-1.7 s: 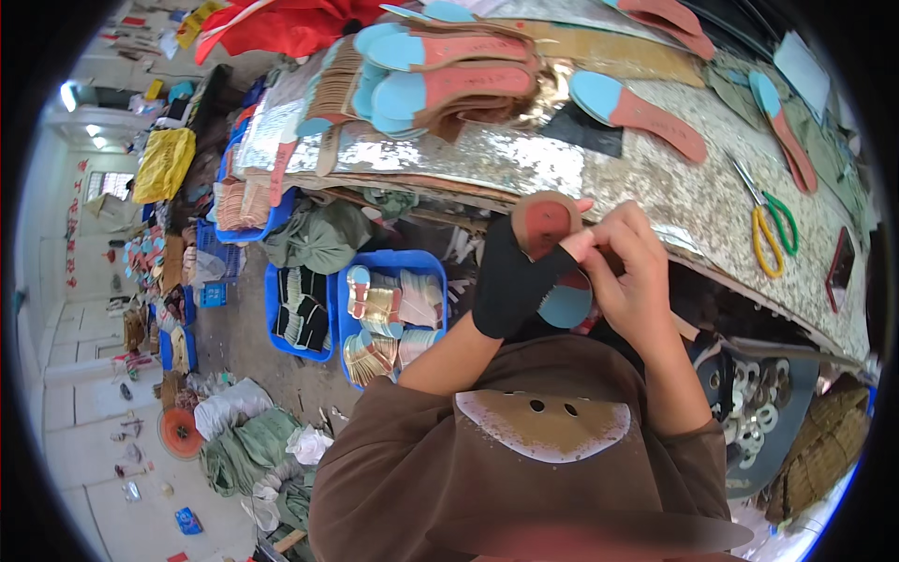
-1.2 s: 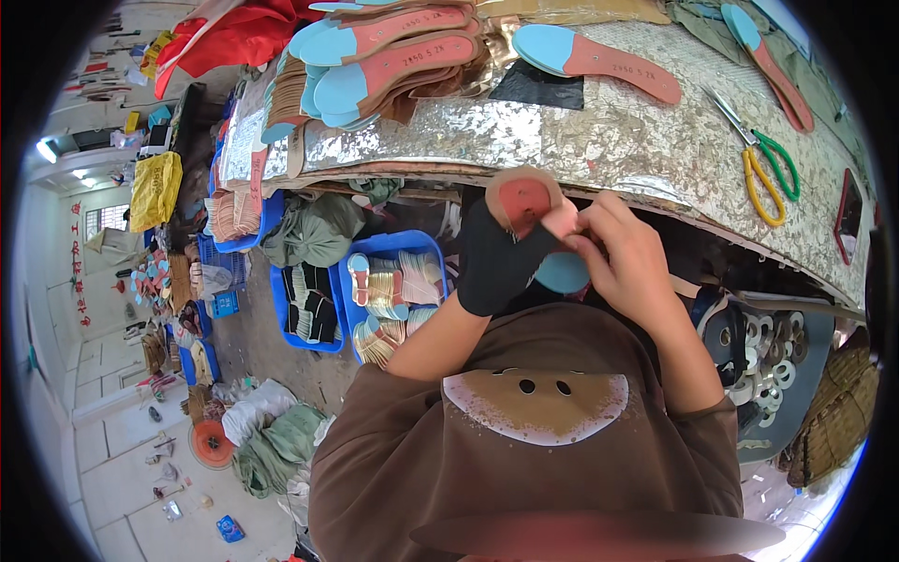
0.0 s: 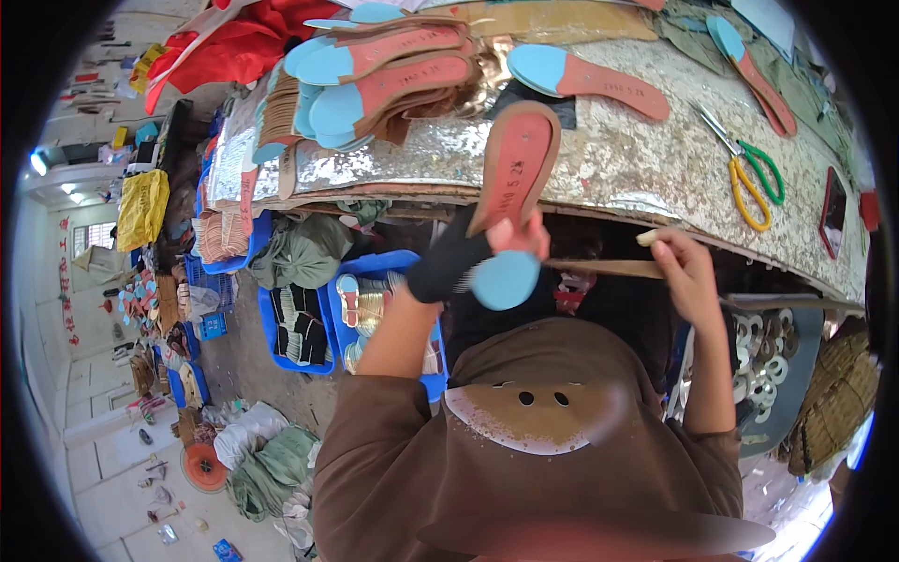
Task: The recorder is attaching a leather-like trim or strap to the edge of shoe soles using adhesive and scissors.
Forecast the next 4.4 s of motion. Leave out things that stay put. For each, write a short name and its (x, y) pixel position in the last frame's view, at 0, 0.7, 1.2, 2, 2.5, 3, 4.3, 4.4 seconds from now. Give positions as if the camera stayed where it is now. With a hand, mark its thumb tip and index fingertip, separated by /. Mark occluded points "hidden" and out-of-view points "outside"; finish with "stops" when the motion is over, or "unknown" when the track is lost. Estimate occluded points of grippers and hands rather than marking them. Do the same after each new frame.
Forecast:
pink insole with blue toe: (513, 204) (447, 186) (455, 224) (497, 335) (453, 218) (463, 238) (561, 220) (585, 162)
scissors with yellow and green handles: (742, 162) (718, 170) (551, 302) (566, 306) (726, 153) (728, 143) stops
long tan leather-like trim strip: (607, 267) (587, 269) (614, 264) (621, 285) (653, 295) (653, 295) hidden hidden
left hand: (503, 228)/(538, 222) (454, 183)/(479, 191) (487, 223)/(494, 206) (510, 271)/(526, 249) (506, 227)/(492, 204) (530, 240)/(528, 229) (542, 184)/(563, 183) (563, 158)/(560, 150)
right hand: (653, 246)/(645, 241) (743, 209)/(747, 172) (537, 331)/(540, 286) (549, 334)/(557, 299) (721, 191)/(730, 159) (580, 248)/(592, 212) (555, 261)/(571, 276) (570, 252)/(587, 269)

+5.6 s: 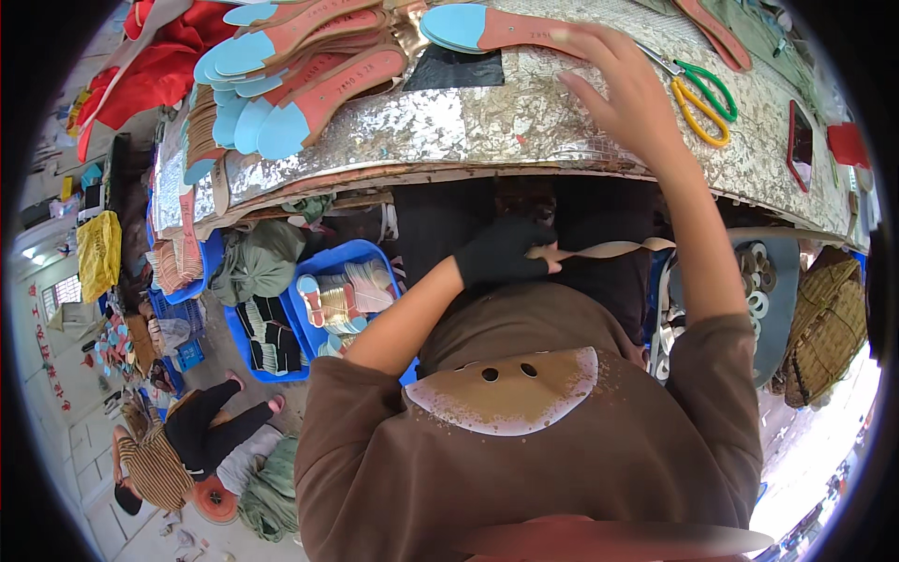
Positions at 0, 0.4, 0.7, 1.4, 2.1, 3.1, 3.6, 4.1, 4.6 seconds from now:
pink insole with blue toe: (517, 30) (522, 31) (525, 20) (524, 103) (524, 103) (524, 103) (524, 103) (524, 103) (496, 108)
long tan leather-like trim strip: (607, 250) (552, 250) (545, 216) (563, 239) (590, 266) (555, 288) (579, 257) (530, 233) (516, 102)
left hand: (549, 263)/(546, 252) (446, 267)/(451, 254) (433, 237)/(435, 226) (433, 259)/(434, 258) (455, 308)/(456, 303) (481, 328)/(464, 325) (424, 280)/(429, 268) (503, 243)/(492, 233) (476, 88)/(478, 75)
right hand: (564, 69)/(571, 45) (563, 54)/(565, 19) (572, 69)/(579, 18) (657, 220)/(664, 216) (701, 239)/(711, 233) (617, 265)/(622, 235) (737, 234)/(734, 240) (566, 229)/(566, 189) (518, 125)/(516, 135)

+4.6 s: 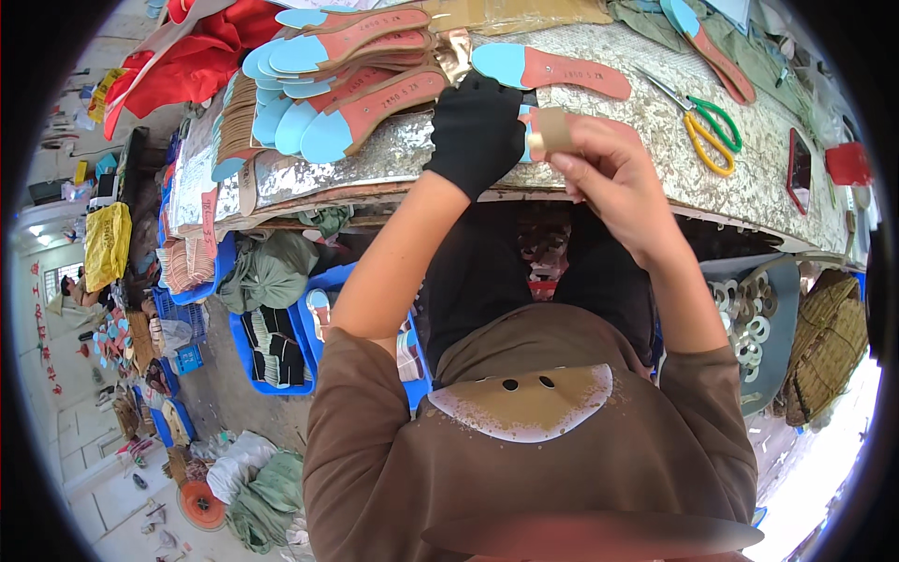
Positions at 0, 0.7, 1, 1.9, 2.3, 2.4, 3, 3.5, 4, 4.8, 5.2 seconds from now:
pink insole with blue toe: (531, 135) (548, 132) (551, 133) (558, 140) (579, 150) (578, 149) (594, 164) (524, 212) (515, 224) (521, 228) (482, 224)
long tan leather-like trim strip: (553, 131) (636, 187) (637, 188) (652, 222) (665, 226) (665, 227) (628, 167) (593, 192) (547, 189) (664, 235) (666, 232)
left hand: (515, 115)/(517, 103) (519, 121)/(508, 93) (520, 120)/(511, 90) (540, 123)/(549, 114) (558, 136)/(572, 131) (564, 137)/(579, 132) (601, 169)/(592, 153) (534, 220)/(525, 207) (502, 196)/(510, 184) (545, 204)/(543, 206) (525, 216)/(522, 205)
right hand: (561, 151)/(556, 160) (543, 101)/(540, 89) (537, 109)/(532, 96) (565, 117)/(578, 111) (608, 135)/(614, 128) (609, 136)/(616, 130) (634, 156)/(653, 157) (619, 187)/(619, 185) (540, 201)/(554, 196) (558, 238)/(570, 230) (571, 219)/(561, 209)

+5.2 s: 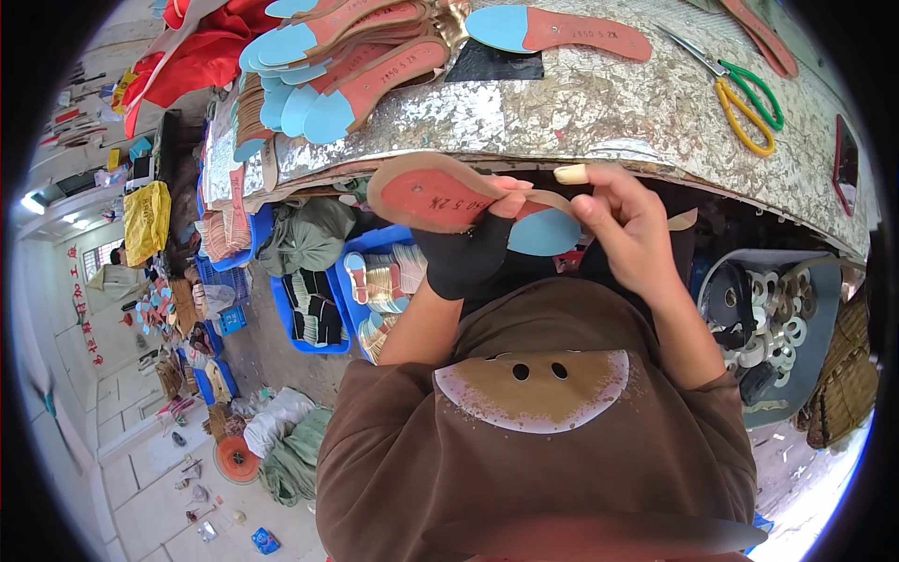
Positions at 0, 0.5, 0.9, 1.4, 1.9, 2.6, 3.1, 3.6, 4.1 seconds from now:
pink insole with blue toe: (478, 204) (587, 183) (584, 197) (469, 165) (479, 155) (568, 292) (514, 191) (427, 185) (474, 183)
scissors with yellow and green handles: (730, 87) (730, 87) (730, 87) (732, 87) (610, 283) (597, 277) (672, 239) (668, 188) (723, 90)
long tan leather-like trim strip: (681, 221) (676, 240) (673, 251) (620, 242) (588, 216) (643, 244) (645, 209) (646, 177) (646, 192)
left hand: (515, 198)/(515, 185) (590, 215)/(601, 196) (581, 226)/(586, 228) (484, 180)/(508, 174) (505, 158)/(518, 162) (571, 246)/(587, 226) (524, 209)/(516, 193) (442, 180)/(438, 171) (496, 184)/(485, 172)
right hand: (575, 199)/(564, 187) (615, 188)/(616, 185) (741, 232)/(739, 239) (751, 118)/(753, 87) (602, 318)/(613, 234) (575, 303)/(588, 259) (672, 254)/(686, 195) (683, 226)/(682, 151) (662, 179)/(654, 139)

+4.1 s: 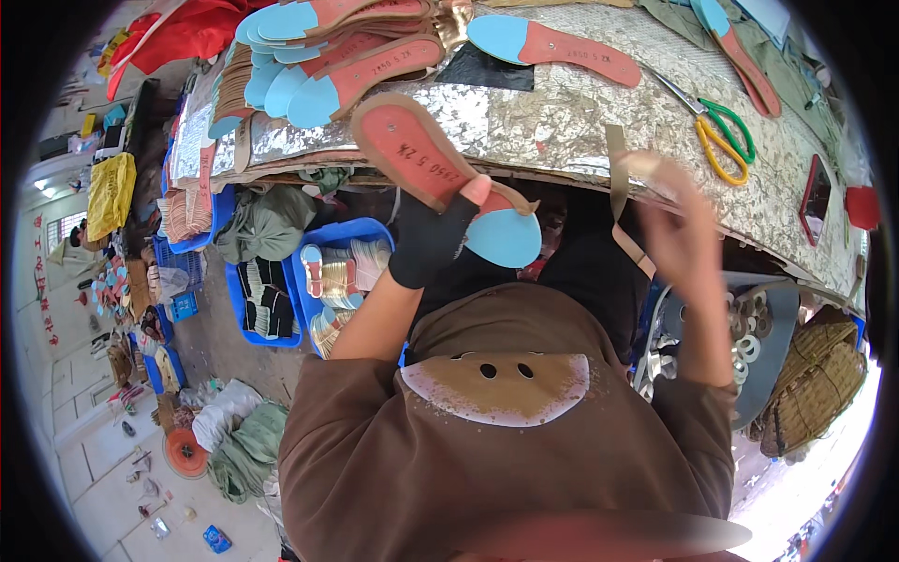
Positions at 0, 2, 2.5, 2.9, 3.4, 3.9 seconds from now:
pink insole with blue toe: (449, 180) (383, 55) stops
long tan leather-like trim strip: (620, 204) (611, 232) (596, 243) (540, 236) (585, 251) (576, 247)
left hand: (476, 182)/(465, 170) (592, 201)/(603, 211) (508, 205)/(527, 212) (463, 194)/(482, 205) (586, 225)/(589, 221) (520, 42)/(518, 31)
right hand: (636, 194)/(634, 155) (633, 271)/(639, 275) (660, 273)/(671, 291) (613, 276)/(620, 268) (591, 215)/(592, 209) (591, 179)/(584, 176)

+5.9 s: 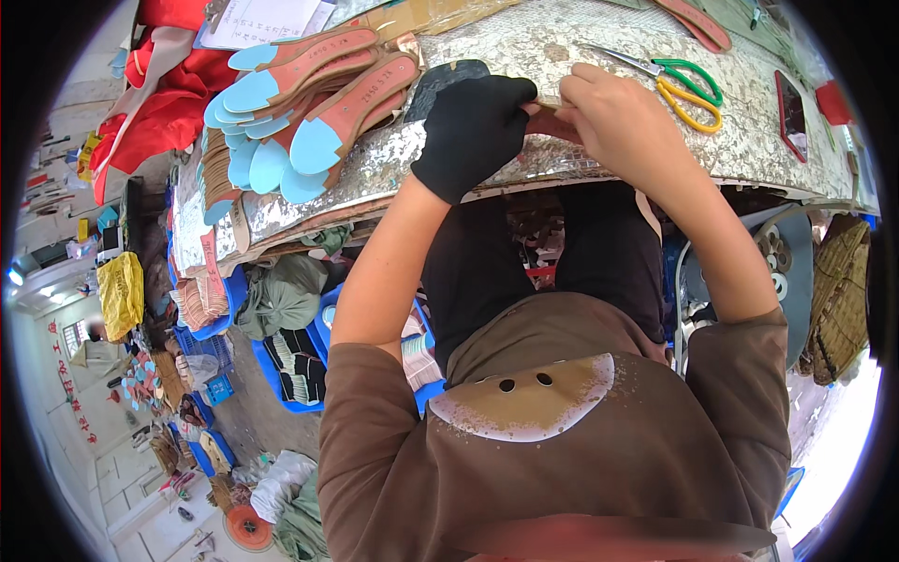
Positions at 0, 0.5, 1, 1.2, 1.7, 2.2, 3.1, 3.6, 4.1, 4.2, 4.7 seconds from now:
pink insole with blue toe: (545, 124) (576, 134) (607, 162) (577, 194) (491, 234) (469, 240) (494, 230) (499, 235) (471, 256) (471, 264) (494, 223)
long tan leather-like trim strip: (645, 205) (660, 195) (649, 153) (628, 173) (551, 182) (558, 170) (526, 202) (528, 223) (548, 236) (540, 235) (535, 221)
left hand: (525, 112)/(530, 106) (558, 126)/(571, 121) (597, 171)/(574, 153) (571, 199)/(548, 182) (493, 196)/(498, 188) (473, 203)/(475, 192) (499, 181)/(505, 175) (506, 198)/(508, 198) (511, 245)/(507, 227) (506, 247)/(502, 229) (512, 242)/(531, 198)
right hand: (571, 109)/(581, 102) (622, 126)/(625, 118) (632, 149)/(655, 149) (640, 159)/(656, 168) (579, 195)/(583, 186) (599, 164)/(597, 157) (514, 207)/(526, 196) (530, 234)/(545, 226) (559, 226)/(549, 221) (552, 230)/(545, 218) (541, 226)/(543, 219)

